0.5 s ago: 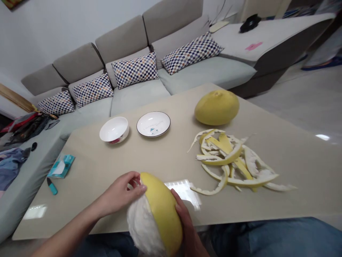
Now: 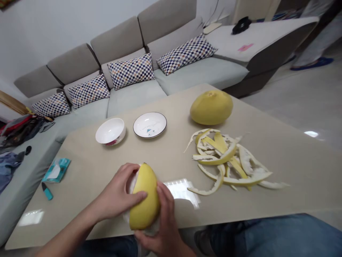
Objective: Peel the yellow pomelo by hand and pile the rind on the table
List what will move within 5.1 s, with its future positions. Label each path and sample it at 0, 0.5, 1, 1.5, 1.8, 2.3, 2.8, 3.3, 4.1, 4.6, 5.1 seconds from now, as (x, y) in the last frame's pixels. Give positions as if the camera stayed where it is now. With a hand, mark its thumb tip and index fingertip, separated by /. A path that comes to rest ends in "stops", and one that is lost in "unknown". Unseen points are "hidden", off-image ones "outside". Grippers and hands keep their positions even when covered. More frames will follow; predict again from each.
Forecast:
partly peeled yellow pomelo: (143, 198) (137, 209) (138, 206) (134, 208) (133, 209) (133, 204) (132, 201) (129, 208) (131, 205) (134, 196) (134, 195)
long strip of pomelo rind: hidden hidden hidden hidden hidden (120, 234) (127, 214) (127, 234) (127, 251) (133, 193) (124, 246)
left hand: (144, 191)/(144, 170) (145, 239)/(148, 217) (142, 231)/(148, 228) (138, 233)/(142, 235) (137, 232)/(142, 237) (131, 229)/(135, 217) (124, 218)/(131, 207) (119, 229)/(129, 227) (120, 234)/(129, 225) (130, 209)/(129, 197) (130, 210)/(125, 218)
right hand: (139, 223)/(159, 188) (138, 247)/(146, 196) (143, 241)/(147, 198) (143, 241)/(145, 200) (142, 233)/(143, 198) (132, 232)/(144, 187) (130, 215)/(140, 181) (130, 224)/(137, 189) (132, 217)/(140, 183) (136, 191)/(143, 170) (137, 188)/(142, 170)

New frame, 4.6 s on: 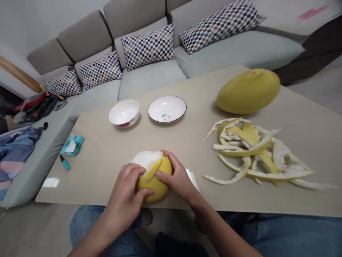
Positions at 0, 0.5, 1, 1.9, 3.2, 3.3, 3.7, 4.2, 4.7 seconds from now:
partly peeled yellow pomelo: (151, 176) (151, 175) (149, 178) (155, 168) (151, 162) (149, 162) (149, 162) (151, 155) (156, 155)
long strip of pomelo rind: (150, 173) (142, 216) (142, 185) (147, 158) (142, 146) (144, 148) (134, 157) (142, 141) (150, 142)
left hand: (147, 186)/(147, 175) (147, 188)/(143, 193) (142, 195)/(143, 190) (146, 181)/(144, 165) (142, 169)/(141, 156) (142, 168)/(140, 160) (141, 170)/(134, 161) (144, 165)/(136, 151) (153, 170)/(143, 145)
right hand: (154, 171)/(159, 153) (156, 169)/(159, 153) (152, 174)/(156, 155) (158, 147)/(156, 149) (145, 146)/(144, 142) (144, 147)/(143, 143) (143, 142)/(143, 142) (148, 135)/(147, 137) (155, 133)/(154, 136)

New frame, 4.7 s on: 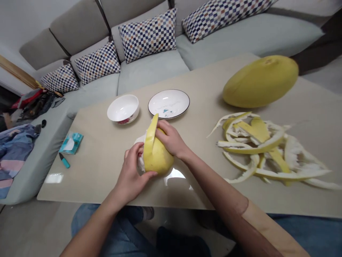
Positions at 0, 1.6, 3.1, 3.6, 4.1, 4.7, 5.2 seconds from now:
partly peeled yellow pomelo: (156, 154) (159, 157) (157, 153) (154, 150) (153, 149) (157, 152) (150, 161)
long strip of pomelo rind: (150, 141) (203, 95) (210, 125) (213, 128) stops
small pale rind scrap: hidden hidden hidden hidden hidden (133, 166) (118, 157)
left hand: (153, 171)/(142, 144) (194, 116)/(184, 118) (147, 161)/(146, 155) (151, 164)/(151, 158) (148, 163)/(147, 158) (136, 164)/(138, 168) (130, 156)/(131, 144)
right hand: (155, 131)/(153, 134) (173, 132)/(167, 128) (213, 132)/(213, 118) (165, 145)/(162, 138) (166, 140)/(161, 136) (174, 144)/(168, 139) (162, 165)/(165, 160)

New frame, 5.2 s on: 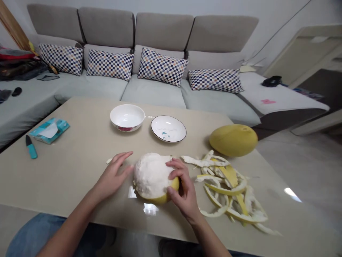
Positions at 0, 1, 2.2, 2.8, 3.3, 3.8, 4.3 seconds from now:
partly peeled yellow pomelo: (155, 178) (154, 215) (149, 198) (144, 171) (160, 178) (173, 179) (172, 186)
left hand: (130, 166)/(133, 153) (155, 200)/(157, 177) (146, 168)/(150, 170) (128, 152)/(136, 148) (154, 166)/(155, 151) (172, 192)/(176, 159) (168, 206)/(181, 173)
right hand: (167, 186)/(171, 181) (173, 218)/(166, 184) (170, 201)/(169, 180) (150, 192)/(167, 162) (174, 179)/(175, 181) (187, 182)/(184, 173) (182, 203)/(185, 195)

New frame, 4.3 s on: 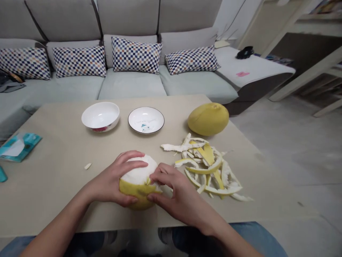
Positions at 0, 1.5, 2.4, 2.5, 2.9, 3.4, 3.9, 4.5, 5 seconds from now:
partly peeled yellow pomelo: (139, 181) (148, 182) (154, 177) (152, 176) (152, 175) (154, 174) (148, 177) (144, 170) (153, 170)
small yellow rind scrap: hidden hidden hidden hidden hidden (164, 173) (188, 164) hidden hidden
left hand: (137, 202)/(147, 166) (148, 199)/(154, 164) (149, 182)/(152, 155) (146, 181)/(150, 154) (147, 181)/(153, 154) (149, 175)/(156, 153) (139, 184)/(145, 156) (136, 168)/(144, 148) (154, 164)/(160, 152)
right hand: (151, 195)/(151, 187) (148, 201)/(162, 199) (165, 181)/(163, 183) (167, 182)/(160, 179) (169, 180)/(177, 183) (167, 177)/(162, 172) (193, 165)/(186, 160) (150, 190)/(147, 166) (155, 191)/(163, 181)

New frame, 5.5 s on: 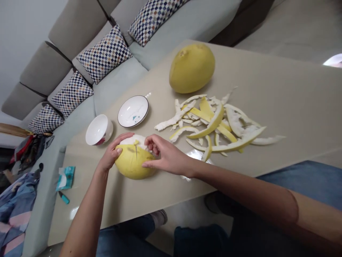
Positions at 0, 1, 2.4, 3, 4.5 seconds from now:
partly peeled yellow pomelo: (135, 157) (122, 160) (122, 158) (119, 155) (119, 151)
left hand: (123, 149)/(132, 137) (126, 155)/(128, 149) (120, 148)/(125, 143) (117, 138)/(123, 138) (112, 131)/(118, 133)
right hand: (144, 166)/(146, 152) (133, 159)/(134, 157) (129, 168)/(131, 160) (125, 163)/(131, 160) (125, 163)/(127, 150)

